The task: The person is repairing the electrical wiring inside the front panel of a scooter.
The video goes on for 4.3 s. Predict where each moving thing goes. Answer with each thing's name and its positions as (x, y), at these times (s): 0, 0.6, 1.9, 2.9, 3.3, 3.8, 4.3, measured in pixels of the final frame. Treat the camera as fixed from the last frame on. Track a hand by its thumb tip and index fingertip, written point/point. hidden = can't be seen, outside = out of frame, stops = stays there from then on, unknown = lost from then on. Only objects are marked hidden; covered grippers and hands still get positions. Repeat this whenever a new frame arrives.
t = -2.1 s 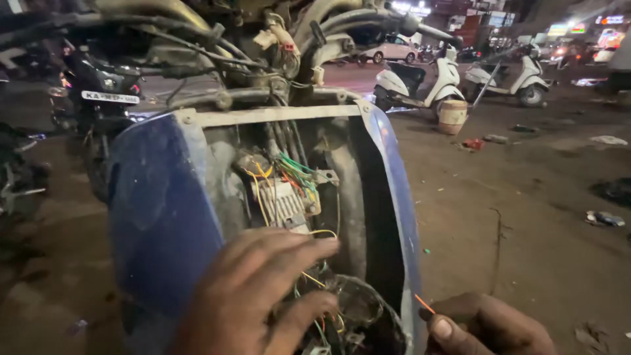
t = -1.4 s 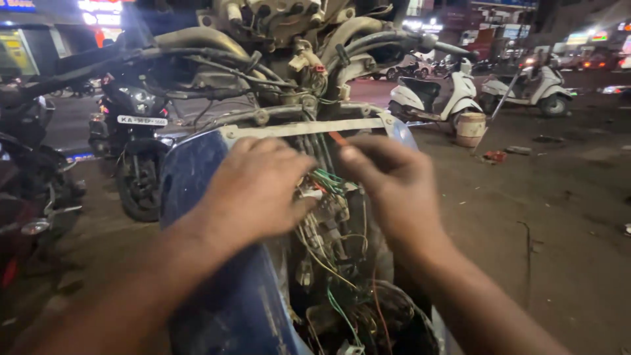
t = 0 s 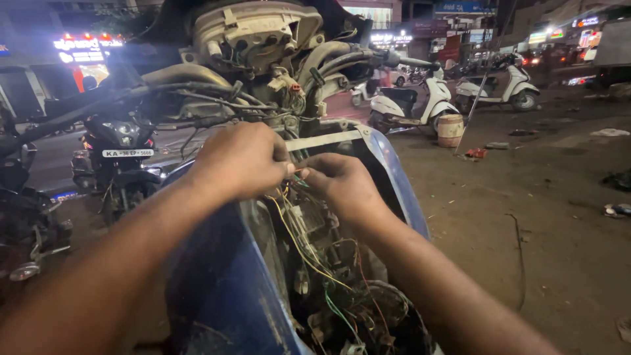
left hand: (292, 170)/(283, 166) (290, 151)/(287, 148) (303, 173)/(295, 166) (286, 154)/(305, 143) (300, 144)/(294, 146) (299, 164)/(293, 157) (285, 155)/(303, 150)
right hand: (301, 174)/(297, 171) (302, 182)/(303, 172) (304, 179)/(305, 166) (310, 171)/(311, 161) (311, 173)/(313, 161) (307, 169)/(309, 158) (310, 167)/(310, 156)

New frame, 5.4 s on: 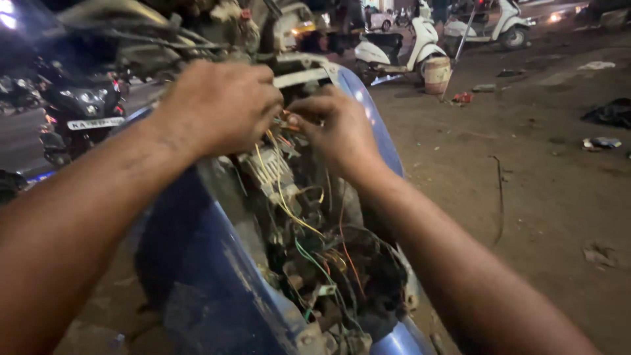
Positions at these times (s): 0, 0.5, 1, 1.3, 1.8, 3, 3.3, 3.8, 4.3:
orange wire: (342, 215) (326, 206) (330, 199) (331, 191) (317, 196) (287, 220) (285, 221) (326, 198) (324, 200)
left hand: (273, 115)/(265, 109) (317, 316)/(311, 275) (300, 281)/(310, 274) (319, 283)/(327, 273) (300, 292)/(308, 276) (302, 296)/(297, 301) (297, 291)/(283, 300) (293, 291)/(288, 291) (283, 274)/(276, 275)
right hand: (291, 124)/(295, 110) (337, 280)/(328, 255) (338, 270)/(335, 253) (345, 271)/(340, 251) (354, 246)/(338, 228) (319, 287)/(305, 264) (316, 282)/(311, 257) (325, 249)/(323, 234) (362, 248)/(359, 234)

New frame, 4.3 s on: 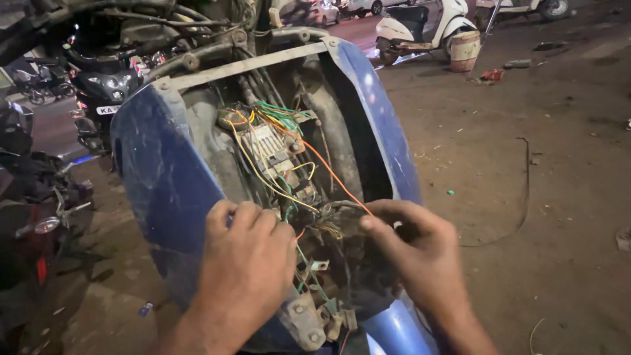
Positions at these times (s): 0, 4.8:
orange wire: (333, 175) (273, 175)
left hand: (287, 244)/(281, 245) (349, 270)/(348, 252)

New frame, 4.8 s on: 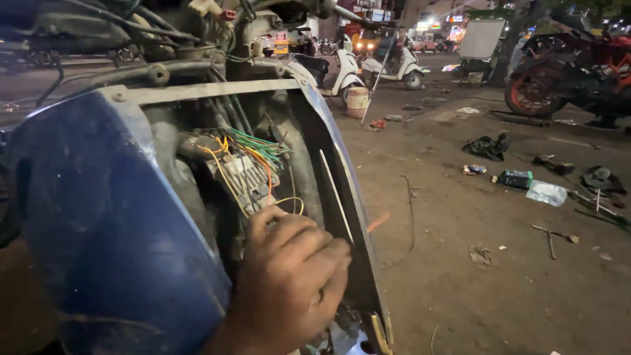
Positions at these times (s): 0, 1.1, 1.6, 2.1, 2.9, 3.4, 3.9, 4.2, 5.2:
orange wire: (269, 187) (276, 196) (276, 194) (281, 191) (265, 194) (242, 196) (292, 218) (286, 202) (312, 196)
large brass-handled scissors: hidden (380, 277) (373, 287) (378, 285) (529, 277) hidden hidden hidden hidden
left hand: (345, 265)/(343, 249) (349, 267)/(344, 256) (347, 268)/(350, 263) (347, 283)/(349, 276) (339, 255)/(337, 246) (290, 255)/(286, 237) (326, 306)/(333, 274) (317, 280)/(313, 259) (310, 284)/(299, 281)

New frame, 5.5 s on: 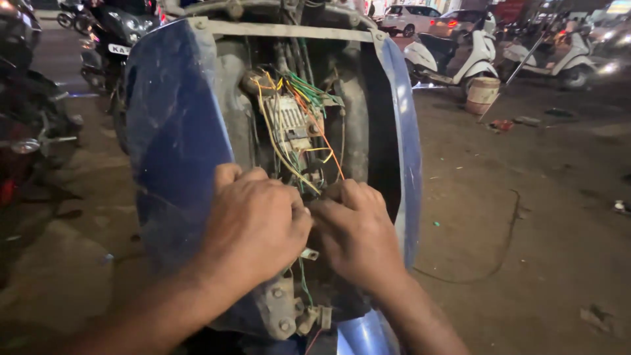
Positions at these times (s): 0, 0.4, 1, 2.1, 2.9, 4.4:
orange wire: (333, 156) (346, 157) (345, 162) (343, 159) (333, 156) (329, 161)
left hand: (303, 211)/(292, 217) (278, 204)/(296, 187) (305, 211)/(303, 206) (303, 221)/(310, 211) (315, 213)/(305, 206) (315, 211)/(301, 210)
right hand: (318, 227)/(315, 209) (326, 218)/(326, 206) (321, 221)/(329, 209) (325, 218)/(329, 202) (323, 218)/(321, 202) (319, 220)/(318, 204)

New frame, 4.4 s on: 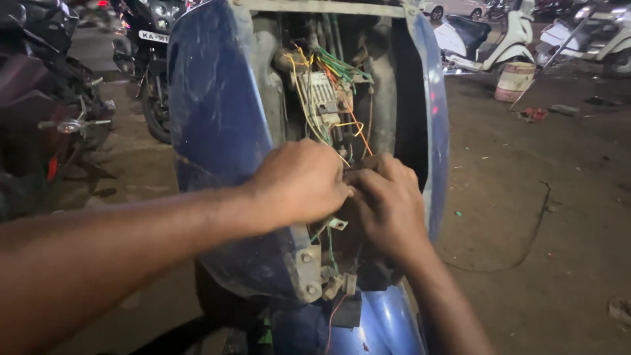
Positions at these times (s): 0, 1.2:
orange wire: (363, 136) (371, 150)
left hand: (348, 184)/(333, 184) (322, 184)/(303, 182)
right hand: (350, 195)/(350, 179) (415, 192)/(418, 169)

